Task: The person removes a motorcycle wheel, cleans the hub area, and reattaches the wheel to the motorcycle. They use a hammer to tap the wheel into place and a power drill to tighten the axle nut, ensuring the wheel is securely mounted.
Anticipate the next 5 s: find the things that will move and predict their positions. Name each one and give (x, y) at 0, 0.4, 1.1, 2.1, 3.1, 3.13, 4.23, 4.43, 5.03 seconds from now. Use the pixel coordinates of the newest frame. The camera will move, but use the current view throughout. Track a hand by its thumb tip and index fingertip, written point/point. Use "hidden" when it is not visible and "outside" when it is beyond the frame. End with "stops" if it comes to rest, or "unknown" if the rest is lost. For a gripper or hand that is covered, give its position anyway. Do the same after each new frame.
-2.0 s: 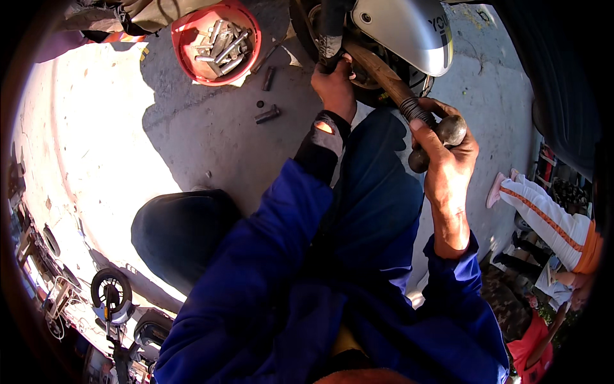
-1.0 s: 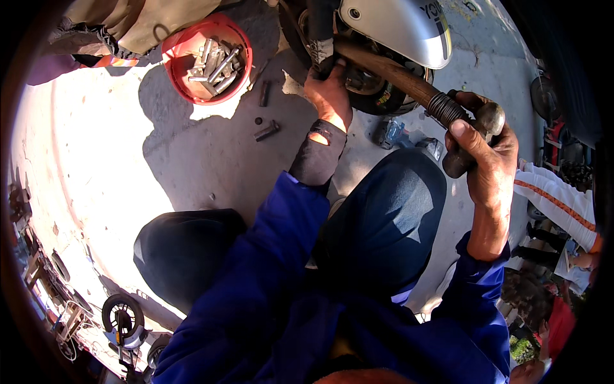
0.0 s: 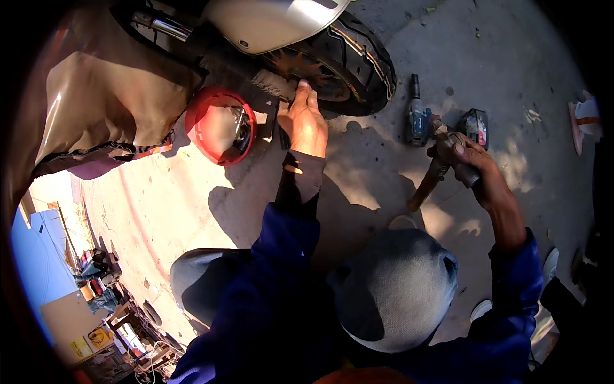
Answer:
ball-peen hammer with wooden handle: (436, 171) (452, 142) (388, 16) (372, 24) (395, 139) (393, 140) (394, 140) (416, 92) (398, 54)
motorcycle front wheel with black tire: (331, 69) (331, 69) (331, 69) (331, 69) (336, 75) (336, 78) (335, 75) (324, 83) (308, 89)
left hand: (306, 83)/(289, 77) (294, 89)/(289, 82) (286, 97)/(290, 90) (270, 103)/(279, 96) (394, 113)/(312, 79) (398, 112)/(310, 78) (376, 109)/(291, 69) (366, 111)/(298, 74) (351, 115)/(298, 79)
right hand: (464, 142)/(441, 135) (437, 102)/(418, 109) (378, 33)/(383, 31) (381, 41)/(383, 35) (377, 86)/(374, 100) (378, 88)/(375, 101) (395, 139)/(395, 118) (410, 91)/(416, 78) (400, 66)/(400, 33)

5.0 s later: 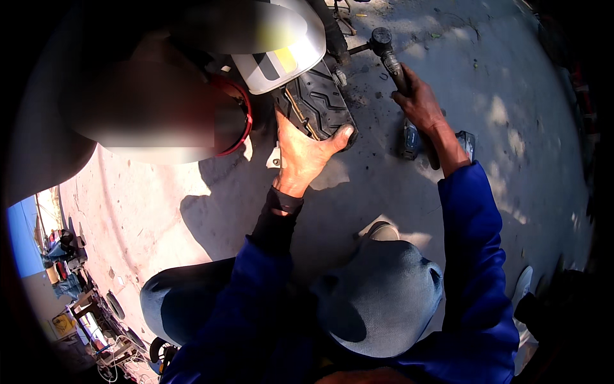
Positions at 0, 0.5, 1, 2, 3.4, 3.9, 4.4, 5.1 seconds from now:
ball-peen hammer with wooden handle: (401, 83) (418, 83) (463, 86) (424, 90) (357, 205) stops
motorcycle front wheel with black tire: (315, 101) (319, 100) (312, 106) (318, 102) (343, 80) (346, 88) (352, 80) (341, 86)
small axle nut: (277, 162) (277, 162) (277, 162) (277, 162) (277, 162) (277, 162) (271, 154) (277, 95)
left hand: (351, 131)/(306, 89) (357, 126)/(309, 83) (336, 132)/(299, 92) (339, 129)/(294, 88) (258, 147)/(253, 136) (280, 163)/(276, 147) (275, 158)/(280, 149) (271, 97)/(276, 98)
right hand: (397, 92)/(404, 62) (405, 83)/(417, 71) (451, 78)/(459, 75) (408, 89)/(430, 71) (352, 122)/(385, 94) (356, 95)/(401, 58) (361, 117)/(400, 89) (331, 118)/(386, 74)

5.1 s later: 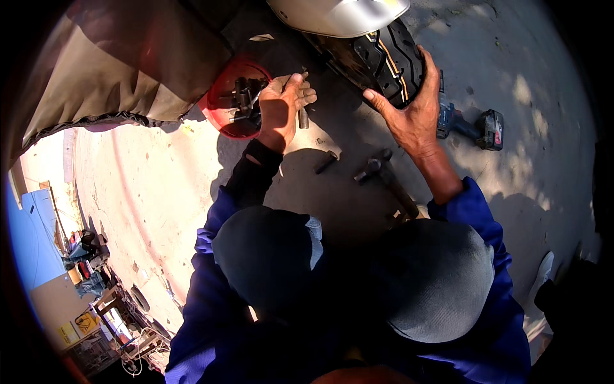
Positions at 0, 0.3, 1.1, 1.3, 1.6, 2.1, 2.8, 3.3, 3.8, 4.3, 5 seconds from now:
motorcycle front wheel with black tire: (374, 60) (369, 67) (363, 65) (363, 65) (363, 65) (363, 65) (363, 65) (345, 64) (373, 58) stops
left hand: (295, 75)/(301, 76) (282, 79)/(283, 82) (261, 92)/(266, 87) (259, 90)/(263, 84) (244, 97)/(248, 89) (257, 98)/(257, 88) (255, 107)/(260, 97) (269, 98)/(274, 90) (298, 91)/(295, 82) (300, 81)/(299, 85) (298, 82)/(287, 79)
right hand: (365, 93)/(420, 47) (420, 74)/(407, 59) (369, 52)/(367, 39) (356, 59)/(354, 45) (347, 54)/(343, 45) (352, 44)/(346, 39) (353, 53)/(347, 53) (348, 132)/(384, 58) (379, 99)/(414, 45) (377, 101)/(408, 50) (379, 102)/(412, 55)

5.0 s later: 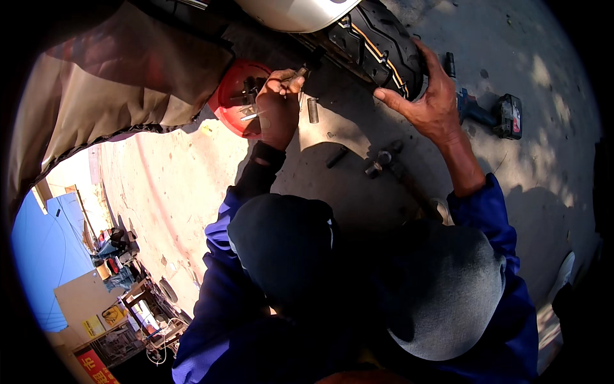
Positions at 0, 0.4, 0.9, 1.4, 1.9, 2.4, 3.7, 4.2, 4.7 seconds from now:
motorcycle front wheel with black tire: (369, 50) (369, 50) (370, 53) (375, 54) (366, 52) (355, 56) stops
left hand: (302, 78)/(291, 75) (301, 101)/(298, 81) (299, 77)/(306, 79) (306, 82)/(302, 80) (302, 81)/(297, 83) (278, 108)/(282, 98) (282, 109)/(292, 107) (269, 114)/(272, 100) (270, 107)/(270, 88)
right hand: (378, 94)/(410, 41) (376, 96)/(409, 40) (376, 96)/(406, 41) (377, 97)/(406, 44) (374, 100)/(404, 48) (360, 49)/(360, 36) (348, 45)/(339, 35) (351, 29)/(347, 41) (373, 52)/(369, 54)

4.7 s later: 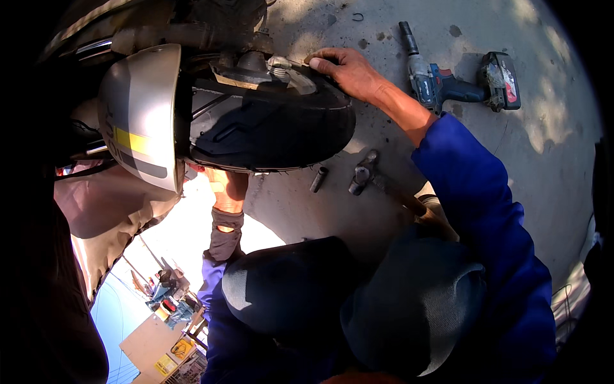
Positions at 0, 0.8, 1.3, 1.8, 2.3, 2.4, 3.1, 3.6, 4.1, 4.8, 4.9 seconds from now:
motorcycle front wheel with black tire: (269, 115) (269, 115) (269, 115) (269, 115) (269, 115) (269, 115) (262, 110) (276, 90) (285, 88) (289, 85) (291, 84)
long steel socket: (319, 180) (318, 175) (386, 57) (293, 53) (338, 51) (354, 87) (361, 114) (368, 142) stops
small axle nut: hidden hidden hidden hidden hidden hidden (249, 127) (252, 113) (248, 118) (244, 122) (248, 118)
left hand: (239, 155)/(229, 141) (237, 141)/(239, 139) (236, 164)/(234, 155) (230, 193)/(230, 185) (225, 197)/(226, 189) (229, 195)/(230, 186) (254, 128)/(251, 124) (259, 121)/(248, 120) (233, 119)/(258, 134) (234, 126)/(257, 139) (248, 126)/(260, 129)
right hand: (312, 63)/(312, 61) (326, 179)/(325, 172) (394, 57)/(391, 59) (285, 33)/(283, 30) (340, 47)/(341, 42) (358, 81)/(360, 77) (289, 150)/(274, 68) (288, 129)/(291, 40) (285, 128)/(287, 38) (284, 134)/(285, 40) (284, 135)/(286, 41)

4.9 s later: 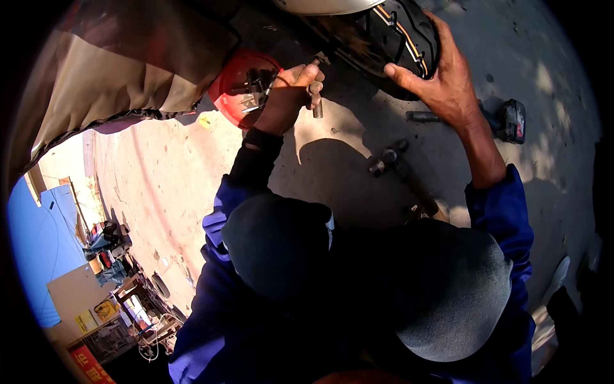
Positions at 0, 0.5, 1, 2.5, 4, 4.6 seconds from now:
blue cordless impact wrench: (494, 121) (494, 121) (494, 121) (424, 163) (469, 172) (416, 156)
long steel socket: (422, 116) (422, 116) (422, 116) (422, 116) (416, 125) (351, 140)
small axle nut: (319, 60) (317, 60) (317, 63) (307, 66) (307, 66) hidden
left hand: (316, 66)/(319, 77) (317, 71)/(318, 80) (305, 65)/(313, 78) (333, 102)/(325, 86) (402, 126)/(415, 114) (347, 137)/(352, 132)
right hand: (386, 69)/(414, 13) (385, 71)/(414, 16) (379, 78)/(414, 20) (419, 185)/(414, 163) (450, 185)/(459, 167) (397, 177)/(404, 155)

